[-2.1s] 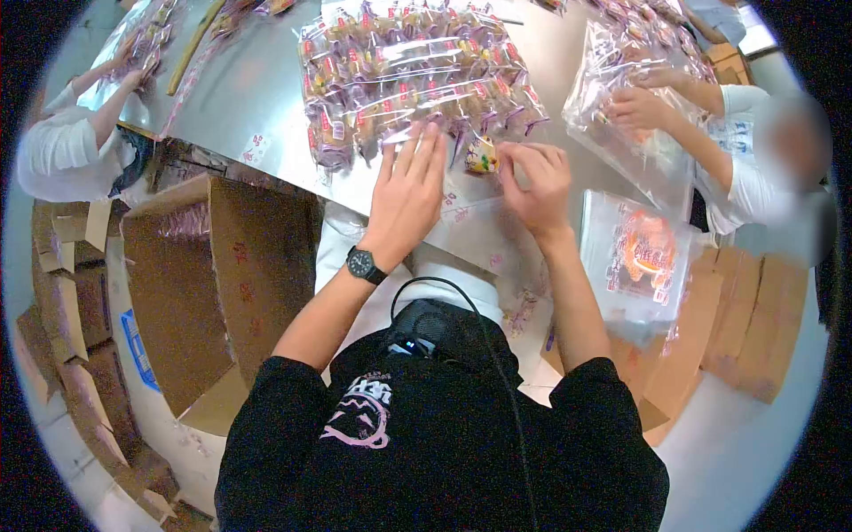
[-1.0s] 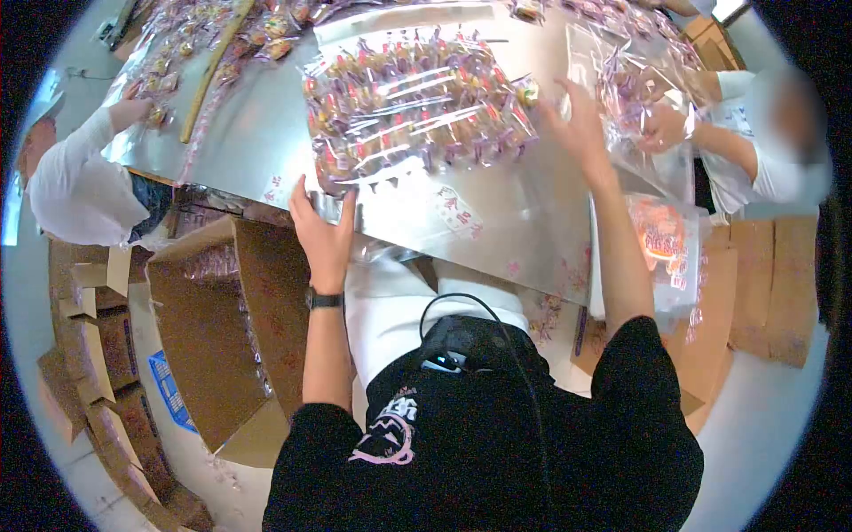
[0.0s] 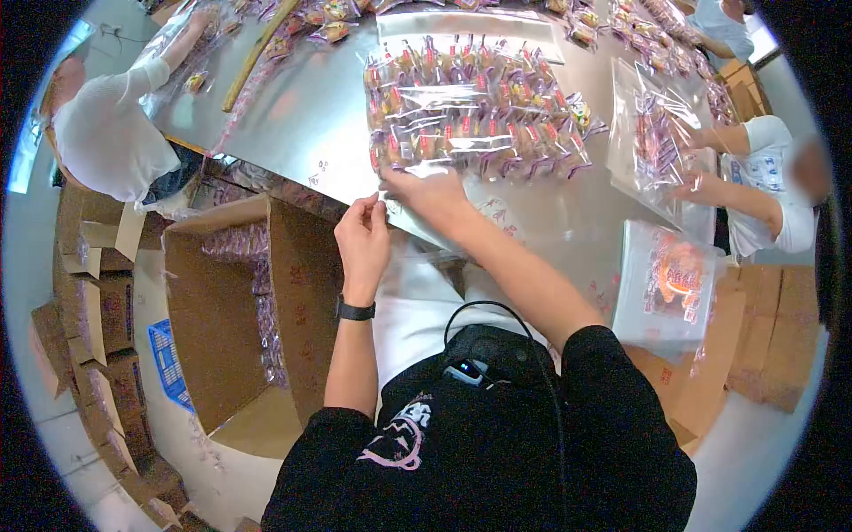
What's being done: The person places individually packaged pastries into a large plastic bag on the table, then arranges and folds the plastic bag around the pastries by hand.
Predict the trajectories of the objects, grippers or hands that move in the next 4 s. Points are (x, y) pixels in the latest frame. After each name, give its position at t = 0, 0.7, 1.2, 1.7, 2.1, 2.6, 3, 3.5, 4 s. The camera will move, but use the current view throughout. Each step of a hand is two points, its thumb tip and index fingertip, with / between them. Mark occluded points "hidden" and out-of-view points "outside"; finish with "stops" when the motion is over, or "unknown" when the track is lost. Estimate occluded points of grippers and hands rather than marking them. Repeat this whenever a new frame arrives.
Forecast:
large clear plastic bag of pastries: (469, 112) (472, 123) (474, 119) (472, 124) (469, 123) (471, 119) (472, 118) (464, 119) (468, 129)
left hand: (379, 203)/(376, 196) (388, 214)/(383, 203) (367, 213)/(369, 206) (364, 218)/(363, 210) (366, 222)/(361, 216) (538, 197)/(546, 169) (548, 191)/(552, 165) (541, 181)/(534, 171) (504, 223)/(505, 213)
right hand: (392, 187)/(377, 164) (418, 195)/(403, 161) (432, 179)/(411, 164) (472, 171)/(471, 142) (496, 200)/(491, 165) (558, 171)/(574, 150) (564, 176)/(570, 163) (562, 177)/(569, 161) (524, 254)/(523, 241)

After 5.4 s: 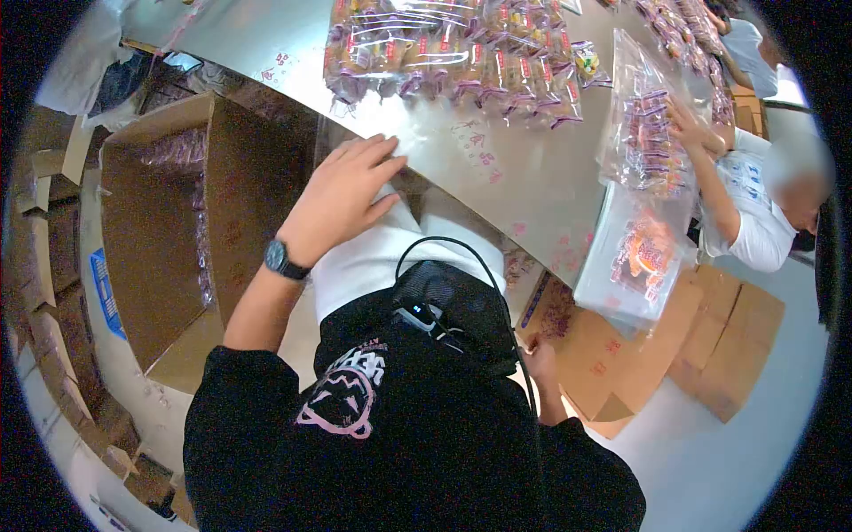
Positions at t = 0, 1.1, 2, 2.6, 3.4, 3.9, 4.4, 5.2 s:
large clear plastic bag of pastries: (450, 53) (443, 36) (453, 47) (459, 42) (467, 42) (468, 43) (456, 43) (445, 42)
left hand: (393, 195)/(403, 157) (331, 185)/(345, 181) (461, 154)/(458, 144) (495, 146)/(505, 133) (530, 144)/(562, 125) (550, 131)/(573, 108) (530, 124)/(554, 104) (457, 138)/(456, 98)
right hand: (519, 348)/(526, 341) (342, 111)/(329, 101) (433, 179)/(445, 140) (436, 187)/(443, 152) (471, 205)/(469, 186) (556, 158)/(554, 165) (553, 171)/(550, 176) (473, 158)/(483, 116)

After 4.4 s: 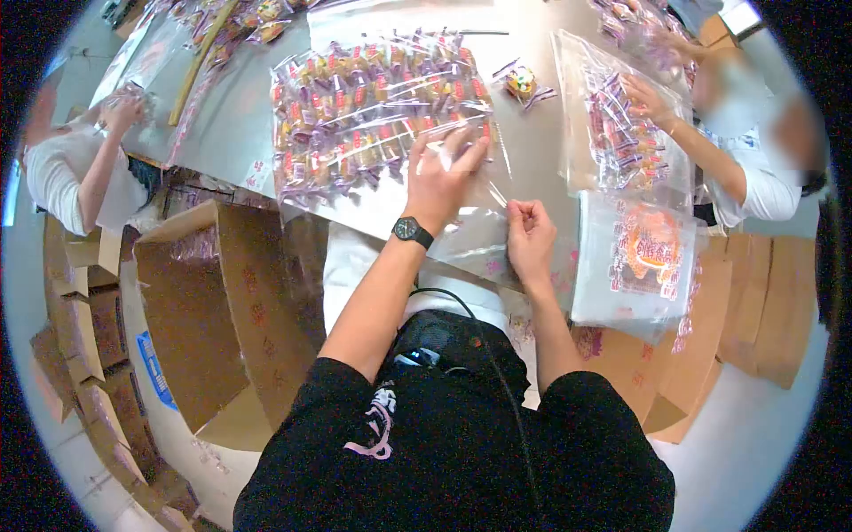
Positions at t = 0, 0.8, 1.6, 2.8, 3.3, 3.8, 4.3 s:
large clear plastic bag of pastries: (383, 117) (372, 121) (367, 134) (359, 117) (361, 123) (361, 132) (358, 133)
left hand: (471, 167)/(484, 142) (407, 203)/(395, 168) (291, 262)/(289, 251) (254, 161)/(267, 166) (256, 158)/(263, 175) (251, 156)/(260, 173) (260, 172)/(271, 170)
right hand: (510, 204)/(511, 209) (427, 216)/(425, 176) (521, 248)/(500, 234) (476, 104)/(484, 112) (477, 99)/(484, 111) (474, 95)/(483, 106) (473, 108)/(487, 119)

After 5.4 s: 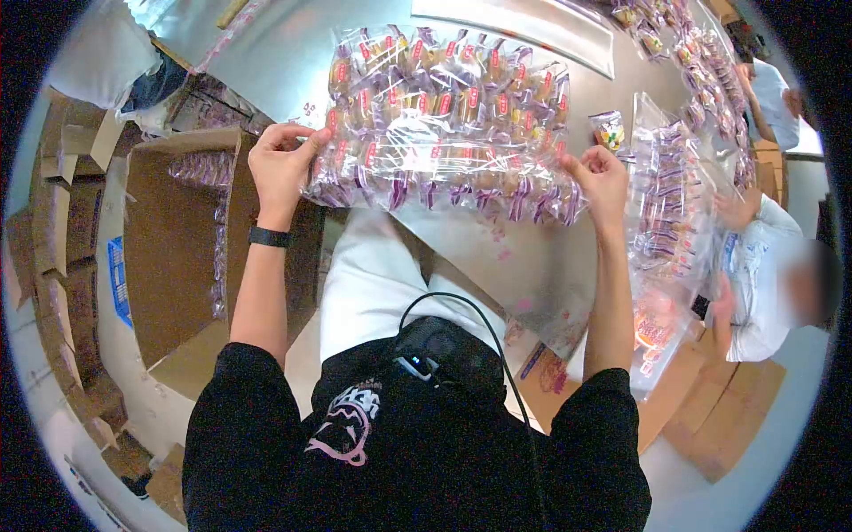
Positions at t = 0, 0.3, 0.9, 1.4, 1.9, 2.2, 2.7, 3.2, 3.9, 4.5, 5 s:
left hand: (323, 132)/(312, 135) (325, 131)/(319, 130) (432, 124)/(347, 151) (408, 117)/(347, 144) (389, 107)/(314, 103) (381, 96)/(339, 64) (576, 167)/(573, 129) (559, 173)/(555, 153) (557, 146)/(562, 130) (311, 107)/(313, 109) (325, 125)/(325, 121)
right hand: (561, 156)/(582, 173) (560, 157)/(575, 168) (490, 135)/(585, 134) (513, 133)/(559, 134) (542, 117)/(585, 113) (584, 145)/(595, 136) (598, 161)/(585, 163) (565, 166)/(566, 167) (568, 175)/(564, 168) (573, 189)/(565, 186) (596, 157)/(588, 157)

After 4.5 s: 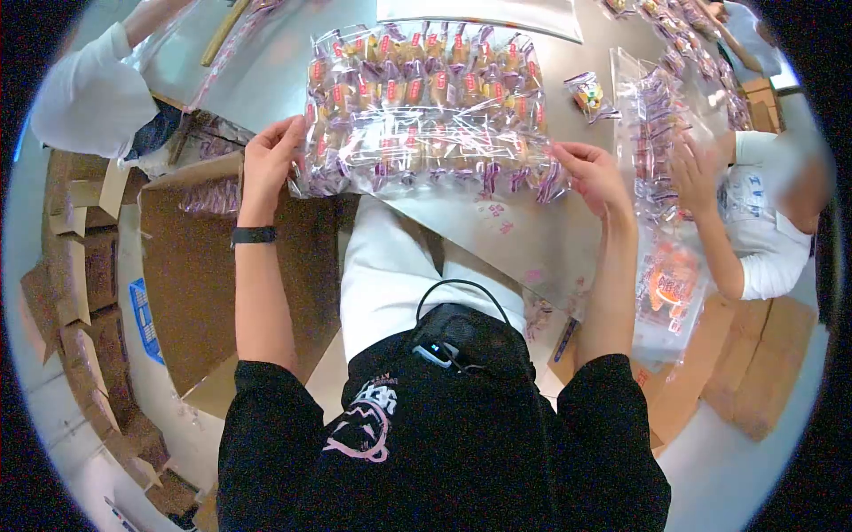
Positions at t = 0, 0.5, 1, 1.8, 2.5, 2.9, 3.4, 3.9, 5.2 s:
left hand: (297, 117)/(300, 120) (312, 130)/(313, 128) (303, 120)/(301, 131) (312, 120)/(303, 116) (312, 126)/(304, 133) (423, 115)/(320, 125) (417, 116)/(306, 112) (411, 124)/(308, 108) (428, 148)/(424, 113)
right hand: (556, 147)/(549, 148) (568, 110)/(562, 113) (562, 93)/(560, 101) (543, 113)/(544, 121) (541, 125)/(551, 123) (455, 123)/(523, 149) (469, 108)/(557, 104) (465, 117)/(554, 99) (442, 139)/(453, 96)

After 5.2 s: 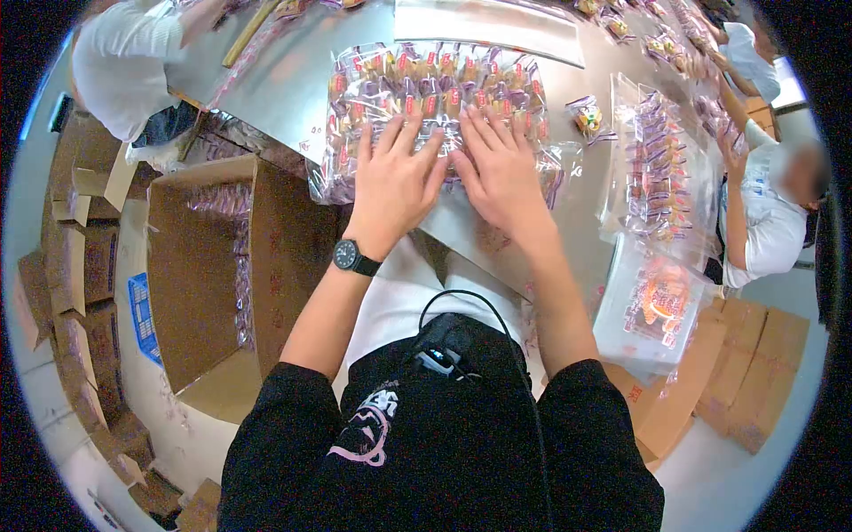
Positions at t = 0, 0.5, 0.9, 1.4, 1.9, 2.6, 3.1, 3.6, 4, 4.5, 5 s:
left hand: (442, 163)/(439, 130) (440, 165)/(438, 127) (373, 167)/(354, 119) (371, 190)/(362, 115) (358, 206)/(365, 121) (351, 182)/(314, 121) (320, 146)/(322, 143) (321, 144)/(326, 146) (317, 141)/(324, 145) (316, 137)/(323, 135) (318, 135)/(329, 139)
right hand: (454, 155)/(467, 116) (448, 161)/(461, 120) (520, 151)/(520, 122) (476, 188)/(483, 118) (478, 191)/(473, 116) (500, 183)/(505, 114) (565, 141)/(560, 140) (572, 139)/(564, 141) (575, 146)/(570, 151) (584, 151)/(570, 151) (567, 148)/(559, 149)

